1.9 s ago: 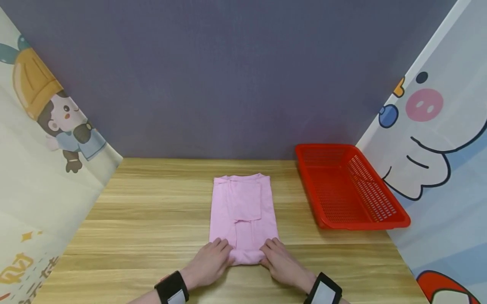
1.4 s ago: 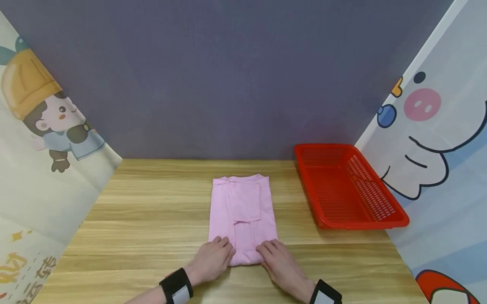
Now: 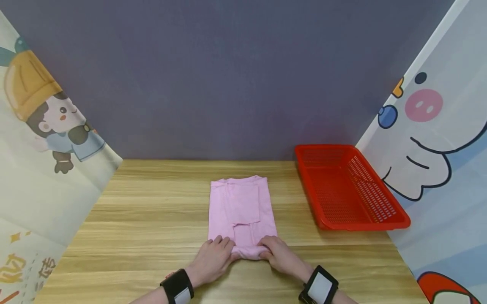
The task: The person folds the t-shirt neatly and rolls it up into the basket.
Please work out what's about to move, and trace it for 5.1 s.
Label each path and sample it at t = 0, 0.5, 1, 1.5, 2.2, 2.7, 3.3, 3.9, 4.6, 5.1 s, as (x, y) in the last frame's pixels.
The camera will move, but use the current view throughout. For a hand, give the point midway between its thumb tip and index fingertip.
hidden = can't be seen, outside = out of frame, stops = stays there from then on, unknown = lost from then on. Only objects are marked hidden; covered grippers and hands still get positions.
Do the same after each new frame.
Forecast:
left hand: (236, 255) (235, 252) (234, 251) (235, 251) (234, 251) (234, 249) (237, 248) (234, 247) (234, 243) (234, 242)
right hand: (260, 256) (257, 255) (257, 256) (257, 251) (257, 255) (253, 251) (254, 250) (254, 248) (253, 245) (253, 242)

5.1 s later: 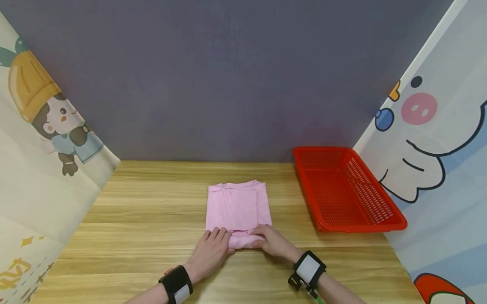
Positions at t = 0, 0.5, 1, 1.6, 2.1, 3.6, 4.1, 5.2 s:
left hand: (233, 245) (233, 243) (234, 240) (233, 238) (233, 236) (234, 232) (234, 231) (230, 229)
right hand: (253, 244) (251, 245) (250, 244) (248, 240) (250, 237) (249, 231) stops

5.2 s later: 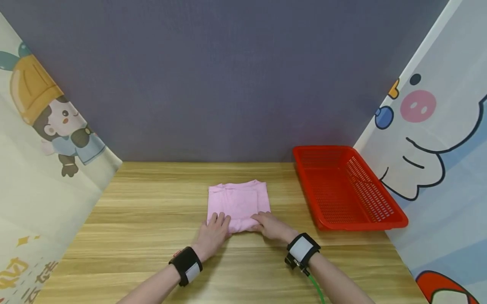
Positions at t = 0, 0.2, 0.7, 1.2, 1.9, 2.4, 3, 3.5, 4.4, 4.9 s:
pink t-shirt: (239, 208) (239, 207) (239, 206) (238, 205) (239, 204) (239, 203) (239, 203) (238, 201) stops
left hand: (231, 228) (231, 228) (231, 227) (233, 224) (232, 220) (232, 218) (234, 217) (233, 214) (232, 211) (231, 207)
right hand: (254, 228) (253, 227) (254, 225) (254, 223) (252, 221) (252, 218) (252, 217) (249, 214) (249, 208) (247, 207)

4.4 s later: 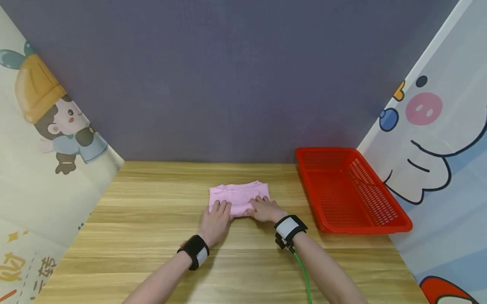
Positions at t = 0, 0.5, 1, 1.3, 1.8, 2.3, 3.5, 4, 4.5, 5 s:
left hand: (233, 212) (232, 208) (233, 206) (233, 205) (232, 201) (233, 199) (232, 199) (232, 201) (232, 198) (233, 204)
right hand: (250, 209) (248, 208) (249, 204) (249, 201) (248, 201) (249, 198) (248, 200) (248, 198) (246, 203) (247, 203)

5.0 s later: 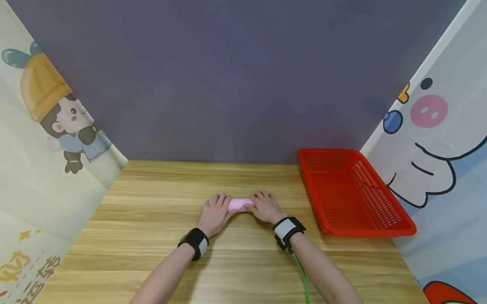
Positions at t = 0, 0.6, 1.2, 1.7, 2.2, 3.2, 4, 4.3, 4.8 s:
pink t-shirt: (240, 204) (241, 207) (241, 208) (241, 209) (241, 212) (243, 217) (251, 219) (252, 220) (258, 219)
left hand: (235, 205) (234, 203) (236, 203) (235, 205) (234, 211) (239, 223) (251, 226) (255, 227) (263, 226)
right hand: (249, 204) (249, 201) (245, 209) (246, 208) (246, 206) (256, 195) (265, 196) (255, 196) (257, 197)

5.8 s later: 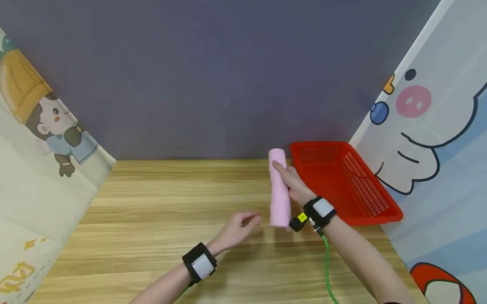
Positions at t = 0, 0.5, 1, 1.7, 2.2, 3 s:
pink t-shirt: (279, 189) (309, 170) (320, 177) (320, 186) (317, 190) (317, 196)
left hand: (263, 220) (250, 233) (250, 234) (252, 241) stops
right hand: (275, 167) (306, 147) (322, 155) (314, 167) (314, 176) (315, 184)

